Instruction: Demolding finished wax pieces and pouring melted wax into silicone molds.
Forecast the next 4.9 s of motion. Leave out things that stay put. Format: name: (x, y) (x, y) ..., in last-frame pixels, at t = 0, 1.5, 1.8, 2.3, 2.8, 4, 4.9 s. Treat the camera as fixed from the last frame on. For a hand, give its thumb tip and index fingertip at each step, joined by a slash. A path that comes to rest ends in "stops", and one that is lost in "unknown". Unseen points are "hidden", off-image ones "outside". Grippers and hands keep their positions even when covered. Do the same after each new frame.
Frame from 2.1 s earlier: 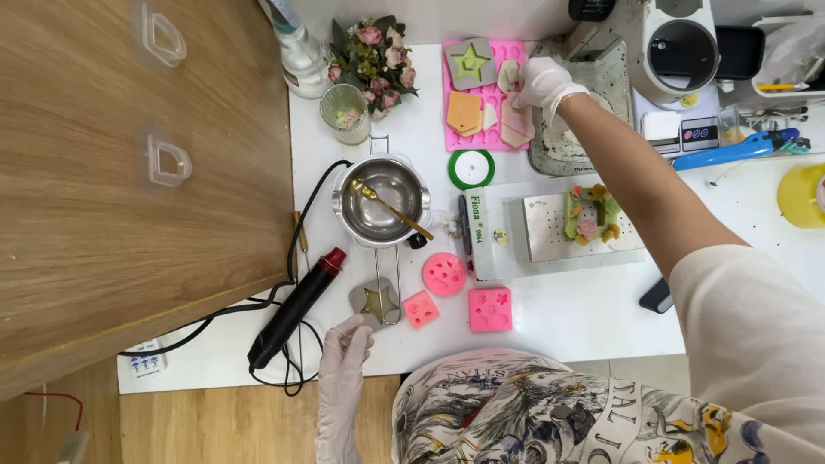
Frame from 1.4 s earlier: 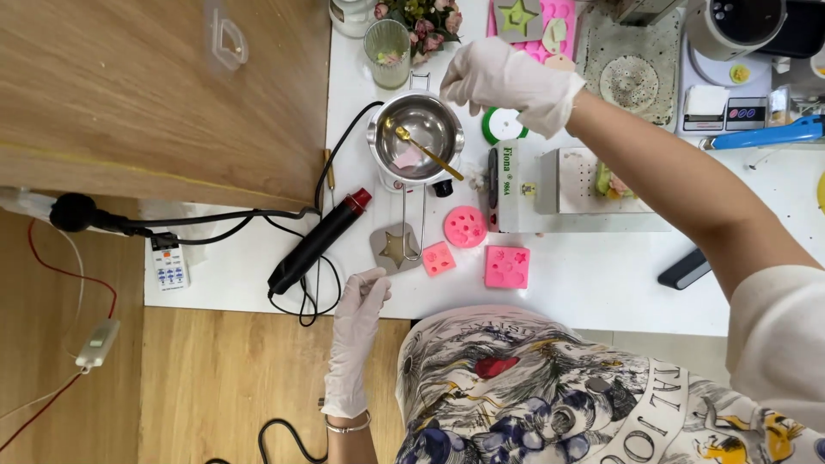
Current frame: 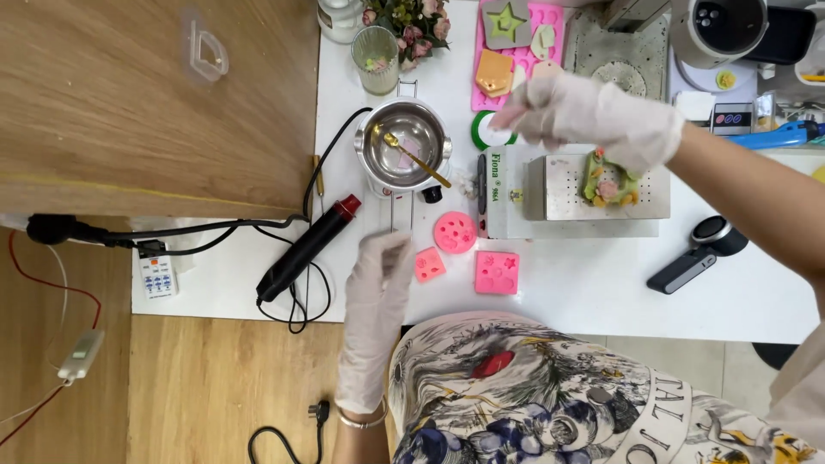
steel melting pot with wire handle: (404, 146) (404, 146) (404, 146) (390, 148) stops
gold stirring spoon: (416, 160) (416, 160) (416, 160) (398, 164) (373, 151) (393, 153) (395, 142)
small pink wax piece: (407, 150) (407, 150) (407, 150) (407, 150) (367, 185) (370, 184) (362, 176)
flat pink wax tablet piece: (508, 117) (559, 111) (553, 68) (543, 77) stops
left hand: (415, 251)/(407, 237) (377, 133)/(360, 99) (394, 217)/(355, 194) (413, 206)/(418, 208) stops
right hand: (517, 132)/(505, 132) (565, 117)/(563, 116) (565, 75)/(567, 66) (422, 178)/(447, 147) (375, 118)/(373, 113) (415, 152)/(405, 143) (415, 116)/(411, 122)

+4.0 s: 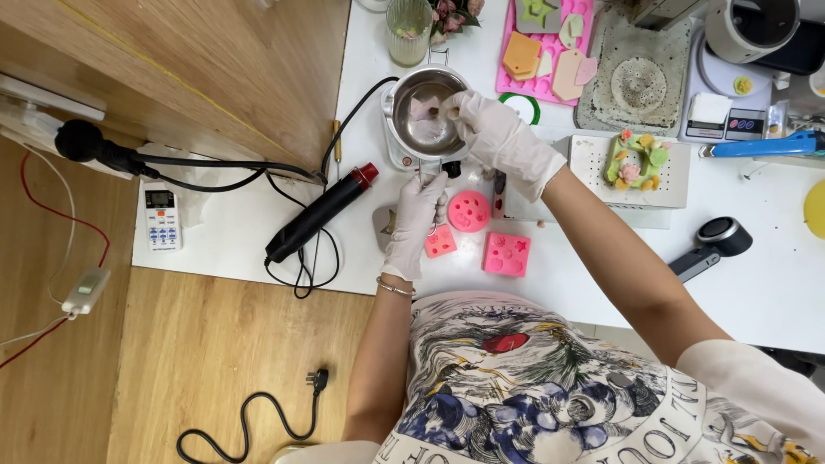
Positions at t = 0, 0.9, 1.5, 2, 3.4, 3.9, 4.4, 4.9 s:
gold stirring spoon: (445, 112) (451, 100) (443, 114) (439, 119) (463, 116) (469, 94) (463, 95) (468, 113)
small pink wax piece: (429, 130) (427, 118) (433, 125) (419, 122) (434, 119) (438, 121) (447, 117) (440, 124)
right hand: (456, 123)/(448, 112) (464, 85)/(459, 91) (451, 100)/(449, 102) (447, 106)/(441, 109) (464, 97)/(460, 100) (468, 96)/(459, 96) (462, 95)/(457, 89) (478, 97)/(469, 99)

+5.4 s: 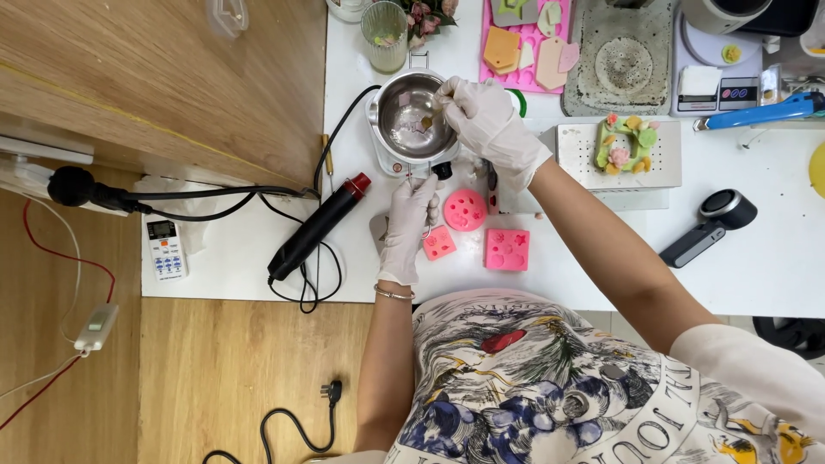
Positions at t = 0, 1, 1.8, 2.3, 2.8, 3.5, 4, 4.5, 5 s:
right hand: (450, 102)/(442, 102) (440, 101)/(432, 94) (448, 108)/(441, 108) (450, 103)/(444, 103) (444, 117)/(439, 113) (452, 103)/(446, 102) (461, 108)/(451, 109) (456, 114)/(450, 120) (459, 105)/(447, 107)

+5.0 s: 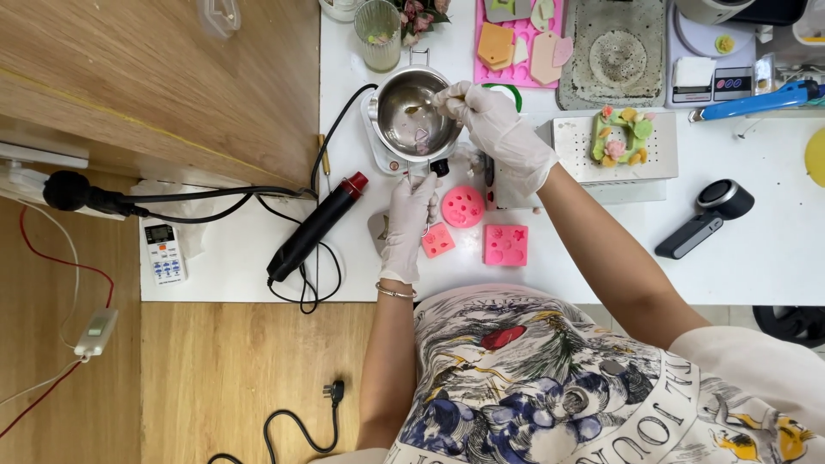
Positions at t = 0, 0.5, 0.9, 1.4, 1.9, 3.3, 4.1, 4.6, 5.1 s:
gold stirring spoon: (431, 104) (441, 102) (449, 125) (450, 121) (453, 106) (447, 112) (452, 101) stops
small pink wax piece: (420, 137) (428, 122) (429, 133) (425, 125) (432, 119) (422, 120) (423, 114) (424, 111) (424, 106)
left hand: (433, 174)/(436, 186) (433, 176)/(436, 187) (435, 177)/(438, 188) (434, 175)/(437, 187) (438, 173)/(434, 174) (405, 229)/(401, 220) stops
right hand: (455, 102)/(443, 103) (461, 99)/(453, 100) (460, 112)/(453, 115) (463, 115)/(455, 116) (466, 101)/(460, 99) (462, 102)/(455, 99) (470, 93)/(463, 94) (470, 90)/(463, 93) (468, 85)/(460, 87)

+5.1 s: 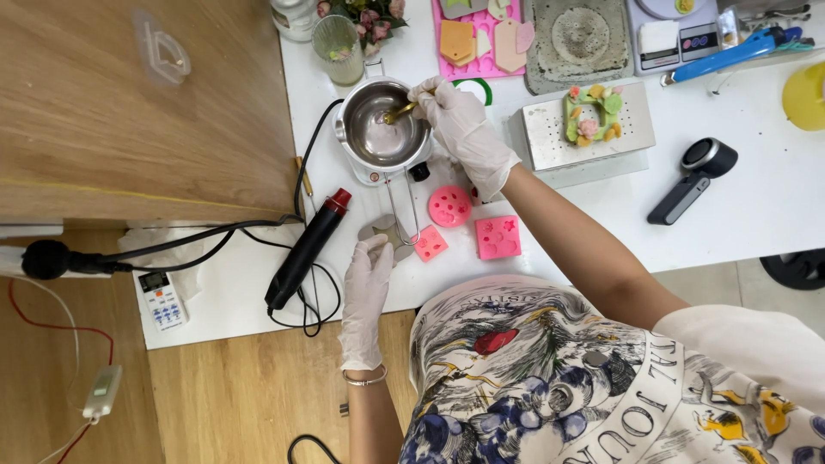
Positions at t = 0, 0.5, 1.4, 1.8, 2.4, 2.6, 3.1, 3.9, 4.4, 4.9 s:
gold stirring spoon: (406, 110) (417, 109) (407, 96) (410, 122) (411, 106) (412, 133) (408, 131) (409, 106) (420, 116) (414, 138)
left hand: (388, 248)/(384, 240) (388, 248)/(382, 240) (393, 247)/(387, 240) (393, 250)/(387, 241) (393, 250)/(385, 241) (394, 241)/(384, 232) (418, 200)/(419, 196) (406, 189)/(428, 193) (410, 189)/(429, 195) (417, 192)/(435, 201)
right hand: (423, 95)/(416, 98) (432, 99)/(427, 96) (418, 92)/(410, 88) (418, 118)/(412, 117) (418, 113)/(410, 111) (427, 120)/(419, 120) (430, 120)/(419, 118) (421, 120)/(416, 114) (441, 129)/(435, 124) (438, 139)/(437, 132)

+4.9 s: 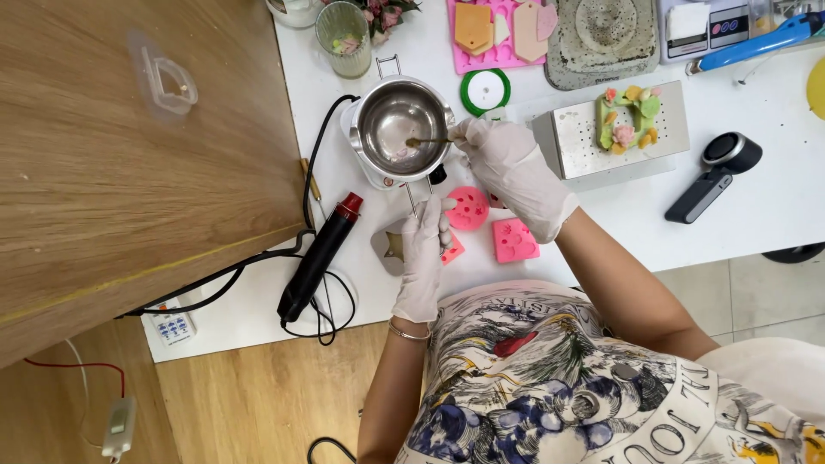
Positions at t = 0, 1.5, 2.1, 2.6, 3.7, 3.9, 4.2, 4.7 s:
right hand: (462, 144)/(460, 135) (460, 129)/(454, 131) (460, 124)/(454, 126) stops

